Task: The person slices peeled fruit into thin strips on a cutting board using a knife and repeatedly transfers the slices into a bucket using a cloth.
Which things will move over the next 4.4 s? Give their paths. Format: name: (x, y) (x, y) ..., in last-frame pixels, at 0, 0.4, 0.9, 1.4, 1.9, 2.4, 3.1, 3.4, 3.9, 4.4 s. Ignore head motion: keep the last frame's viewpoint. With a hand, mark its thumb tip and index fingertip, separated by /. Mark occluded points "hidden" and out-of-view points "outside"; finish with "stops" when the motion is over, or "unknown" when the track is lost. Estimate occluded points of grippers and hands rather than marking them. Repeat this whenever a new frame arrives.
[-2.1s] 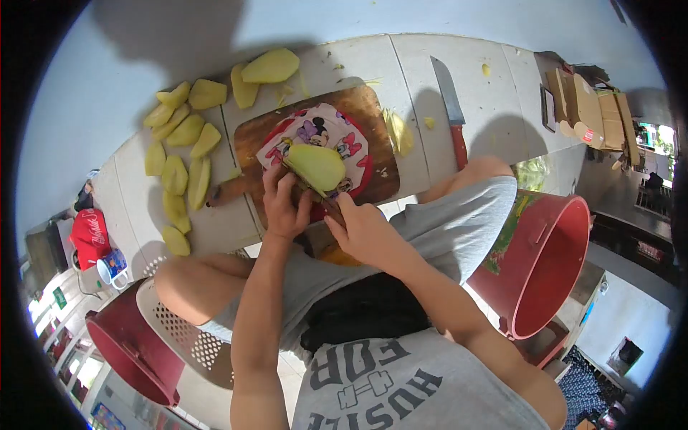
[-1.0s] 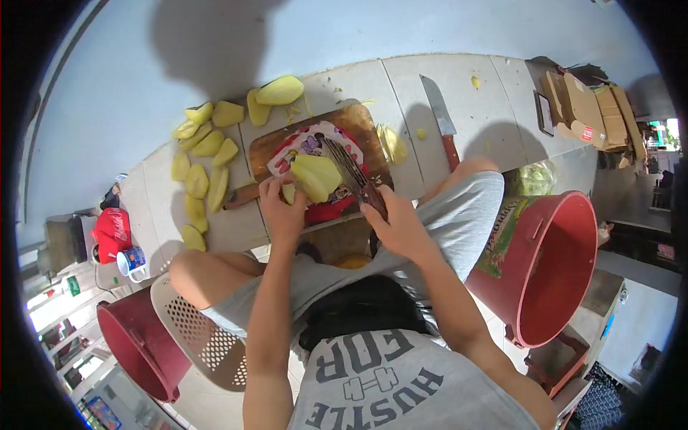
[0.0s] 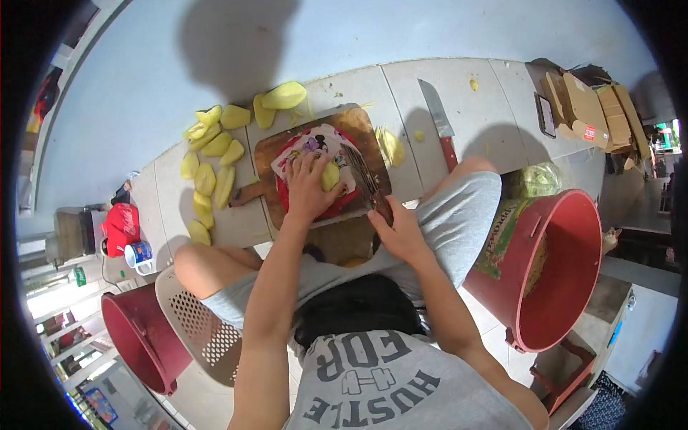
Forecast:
dark-bladed knife with brown wooden handle: (365, 181) (361, 183) (338, 185) (335, 183) (335, 183) (330, 181) (312, 173) (314, 177) (313, 177) (320, 180)
large peeled green fruit piece: (325, 174) (321, 183) (310, 179) (309, 178) (310, 177) (309, 175) (310, 167) stops
left hand: (341, 184)/(330, 154) (330, 200)/(333, 173) (305, 204)/(293, 183) (291, 202)/(286, 187) (304, 207)/(305, 197) (312, 200)/(309, 181) (310, 192)/(312, 171) (309, 194)/(311, 172) (311, 192)/(311, 174) (311, 196)/(312, 180)
right hand: (372, 212)/(380, 206) (367, 212)/(377, 205) (345, 206)/(357, 199) (342, 204)/(356, 197) (340, 206)/(352, 195) (340, 197)/(354, 189) (330, 194)/(343, 182) stops

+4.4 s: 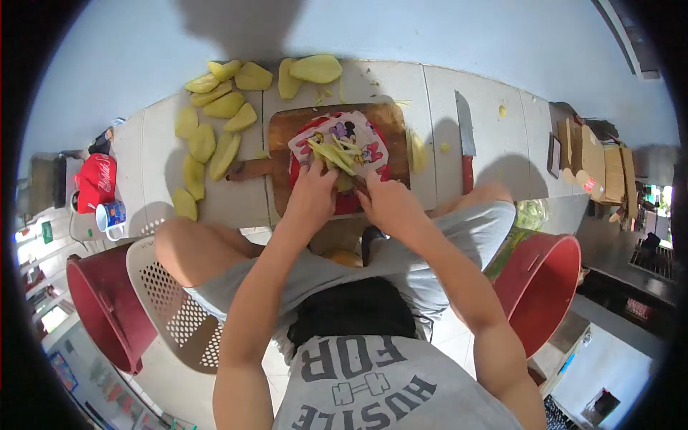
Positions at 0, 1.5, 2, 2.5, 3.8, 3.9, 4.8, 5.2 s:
dark-bladed knife with brown wooden handle: (346, 174) (346, 180) (348, 179) (343, 184) (343, 188) (343, 189) (341, 194) (340, 199)
left hand: (331, 189)/(336, 172) (329, 191)/(335, 173) (330, 191)/(334, 176) (332, 189)/(332, 178) (328, 193)/(328, 183) (327, 195)/(328, 184) (321, 195)/(323, 185) (321, 195)/(323, 187)
right hand: (360, 190)/(372, 182) (360, 203)/(375, 195) (361, 201)/(374, 194) (357, 204)/(372, 197) (354, 209)/(368, 201) (352, 213)/(367, 204) (351, 217)/(365, 210) (348, 220)/(363, 213)

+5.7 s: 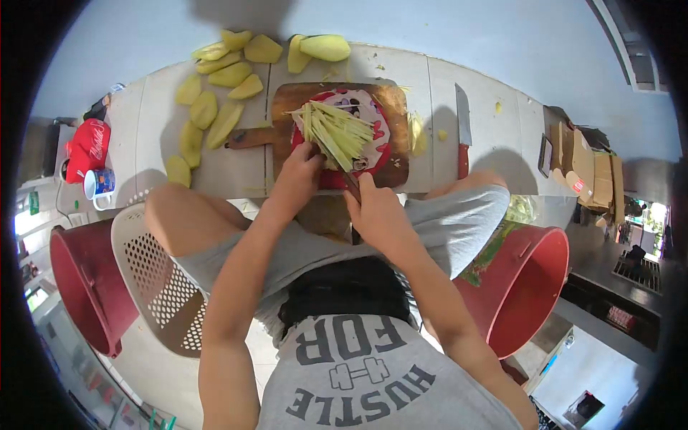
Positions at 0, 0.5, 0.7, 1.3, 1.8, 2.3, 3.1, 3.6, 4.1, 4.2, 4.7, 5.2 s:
dark-bladed knife with brown wooden handle: (342, 172) (341, 174) (341, 178) (335, 176) (337, 176) (334, 174) (365, 170) (368, 169) (366, 175) (374, 176) (369, 162) (364, 160)
large peeled green fruit piece: (334, 132) (336, 132) (335, 134) (333, 133) (333, 133) (333, 133) (339, 134) (349, 131) (342, 129) (338, 135) stops
left hand: (318, 167)/(322, 159) (317, 168)/(321, 160) (316, 171)/(320, 164) (315, 168)/(319, 161) (316, 169)/(318, 161) (316, 168)/(317, 161) (321, 183)/(354, 163) (327, 162)/(365, 141) (320, 148)/(355, 124) (314, 139)/(332, 106) (295, 144)/(287, 141) (329, 134)/(317, 134)
right hand: (347, 196)/(363, 190) (345, 195)/(359, 188) (345, 205)/(359, 199) (344, 200)/(358, 194) (344, 204)/(358, 198) (343, 201)/(356, 196) (381, 204)/(386, 181) (386, 206)/(389, 181) (386, 213)/(388, 189) (391, 215)/(397, 189) (375, 194)/(382, 183) (371, 193)/(378, 180)

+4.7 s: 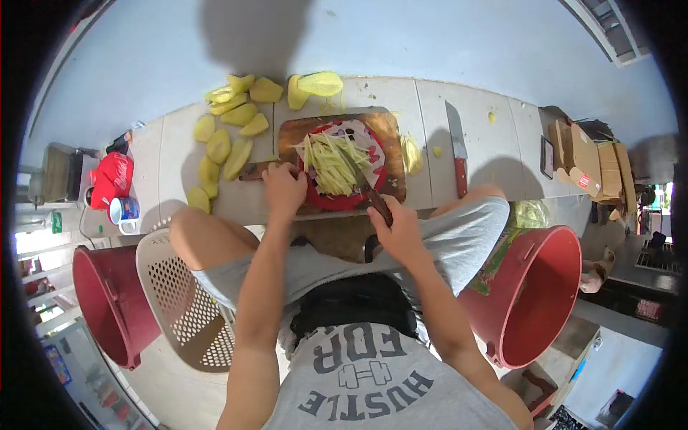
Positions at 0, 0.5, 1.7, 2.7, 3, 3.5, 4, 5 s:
dark-bladed knife with brown wooden handle: (362, 183) (356, 181) (366, 116) (605, 208) (595, 274) (586, 270) (538, 196) (344, 166)
red and pink cartoon-print cloth: (343, 163) (343, 163) (339, 167) (541, 218) (524, 275) (537, 228) (378, 123) (336, 161)
large peeled green fruit piece: (335, 163) (335, 163) (336, 162) (571, 225) (573, 286) (573, 286) hidden hidden
left hand: (300, 173)/(293, 171) (326, 161)/(316, 162) (313, 167)/(307, 166) (550, 204)/(550, 199) (551, 259)/(551, 257) (565, 213)/(564, 210) (375, 110)/(376, 101) (230, 144)/(212, 135)
right hand: (370, 211)/(376, 201) (365, 210)/(372, 198) (376, 153)/(378, 141) (587, 233)/(600, 225) (577, 290)/(589, 288) (568, 284)/(579, 283) (527, 229)/(534, 223) (353, 195)/(363, 187)

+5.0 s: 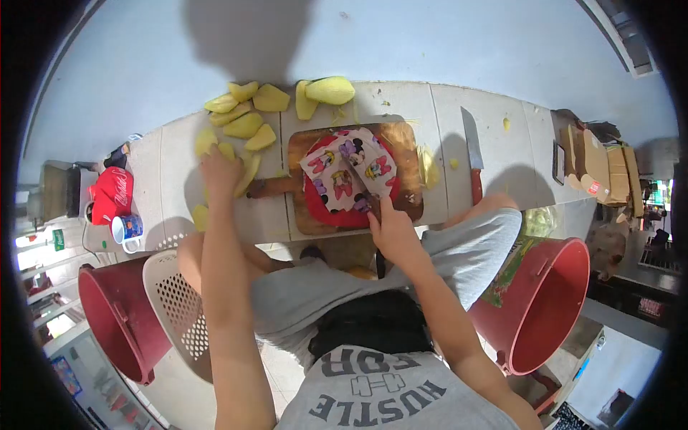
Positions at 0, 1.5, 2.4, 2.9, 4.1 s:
dark-bladed knife with brown wooden handle: (360, 184) (364, 198) (364, 194) (362, 195) (358, 196)
small peeled green fruit piece: (225, 153) (346, 185) (344, 182) (346, 183) (355, 180)
left hand: (235, 159)/(215, 149) (347, 198)/(341, 180) (341, 193)/(338, 174) stops
right hand: (370, 215)/(380, 207) (372, 221)/(381, 211) (377, 230)/(390, 226) (372, 229)/(385, 224) (366, 218)/(378, 214)

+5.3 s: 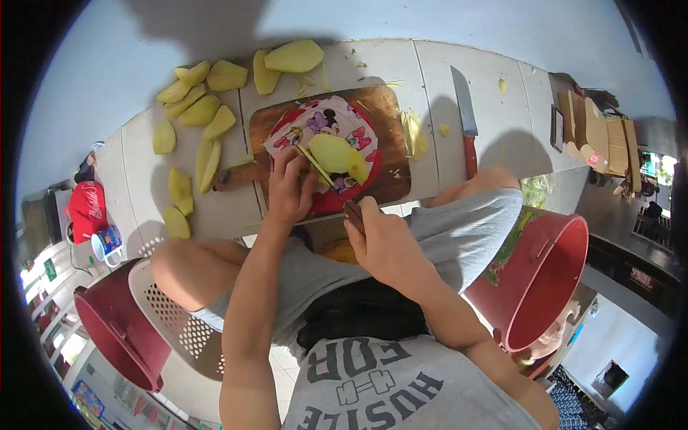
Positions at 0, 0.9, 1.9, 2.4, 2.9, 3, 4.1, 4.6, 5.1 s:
dark-bladed knife with brown wooden handle: (335, 191) (361, 165) (369, 123) (364, 129) (392, 146) (390, 158) (335, 169) (342, 166) (335, 169)
small peeled green fruit piece: (332, 157) (333, 157) (338, 164) (338, 166) (332, 172) (334, 173) (324, 153) stops
left hand: (311, 175)/(305, 157) (327, 175)/(309, 152) (339, 180)/(330, 144) (345, 177)/(342, 142) (334, 181)/(349, 160) (339, 176)/(351, 152) (325, 181)/(326, 162) (326, 180)/(329, 161) (323, 180)/(324, 166)
right hand: (348, 225)/(363, 217) (361, 206)/(374, 185) (374, 161)/(386, 135) (359, 160)/(369, 132) (378, 182)/(398, 150) (379, 183)/(398, 160) (350, 199)/(368, 189) (352, 196)/(369, 190) (352, 193)/(369, 186)

